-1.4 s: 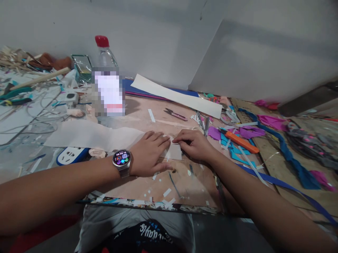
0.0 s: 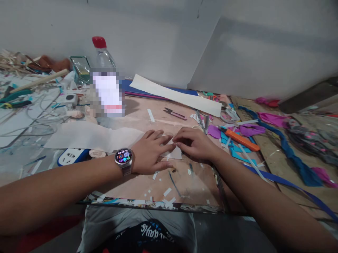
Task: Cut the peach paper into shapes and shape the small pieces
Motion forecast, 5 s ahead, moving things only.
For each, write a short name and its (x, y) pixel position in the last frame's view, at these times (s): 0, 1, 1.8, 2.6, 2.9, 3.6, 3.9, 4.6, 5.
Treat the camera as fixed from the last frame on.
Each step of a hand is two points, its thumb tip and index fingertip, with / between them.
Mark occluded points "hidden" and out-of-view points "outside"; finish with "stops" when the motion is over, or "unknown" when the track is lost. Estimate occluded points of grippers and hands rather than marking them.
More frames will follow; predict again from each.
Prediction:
right hand: (178, 143)/(173, 142) (178, 145)/(172, 143) (181, 142)/(174, 144) (186, 141)/(180, 147) (183, 140)/(177, 142) (177, 141)/(174, 139) (180, 141)/(174, 140) (178, 142)/(173, 142) (179, 141)/(173, 143)

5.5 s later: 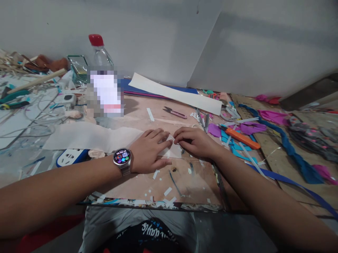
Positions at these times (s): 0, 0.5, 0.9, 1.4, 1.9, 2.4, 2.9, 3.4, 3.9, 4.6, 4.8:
right hand: (179, 141)/(174, 145) (177, 141)/(172, 144) (177, 141)/(173, 143) (177, 144)/(173, 146) (177, 143)/(172, 140) (177, 142)/(169, 138) (175, 146)/(170, 140) (176, 145)/(173, 140) (175, 144)/(174, 140) stops

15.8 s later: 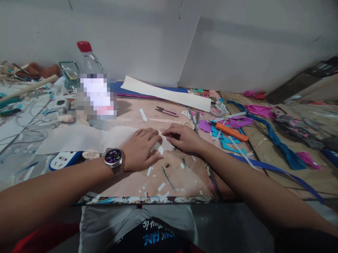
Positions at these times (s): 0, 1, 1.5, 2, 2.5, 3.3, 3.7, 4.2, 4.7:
right hand: (168, 138)/(163, 135) (166, 140)/(166, 140) (166, 140)/(165, 140) (166, 141)/(166, 141) (168, 137)/(162, 137) (174, 137)/(167, 140) (174, 137)/(166, 140) (172, 137)/(165, 137) (167, 139)/(164, 136)

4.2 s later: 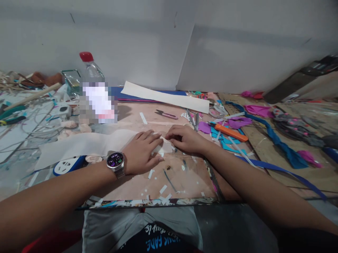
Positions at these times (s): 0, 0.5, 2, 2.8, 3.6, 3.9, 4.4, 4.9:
left hand: (163, 158)/(164, 141) (163, 158)/(164, 141) (156, 141)/(155, 142) (157, 141)/(157, 143) (157, 142)/(158, 145) (158, 142)/(158, 145) (160, 142)/(160, 144) (162, 145)/(160, 146)
right hand: (172, 140)/(165, 140) (167, 142)/(164, 139) (162, 148)/(160, 138) (164, 143)/(161, 139) (163, 143)/(159, 143) (163, 143)/(159, 143) (162, 142)/(161, 143) (160, 141)/(163, 147)

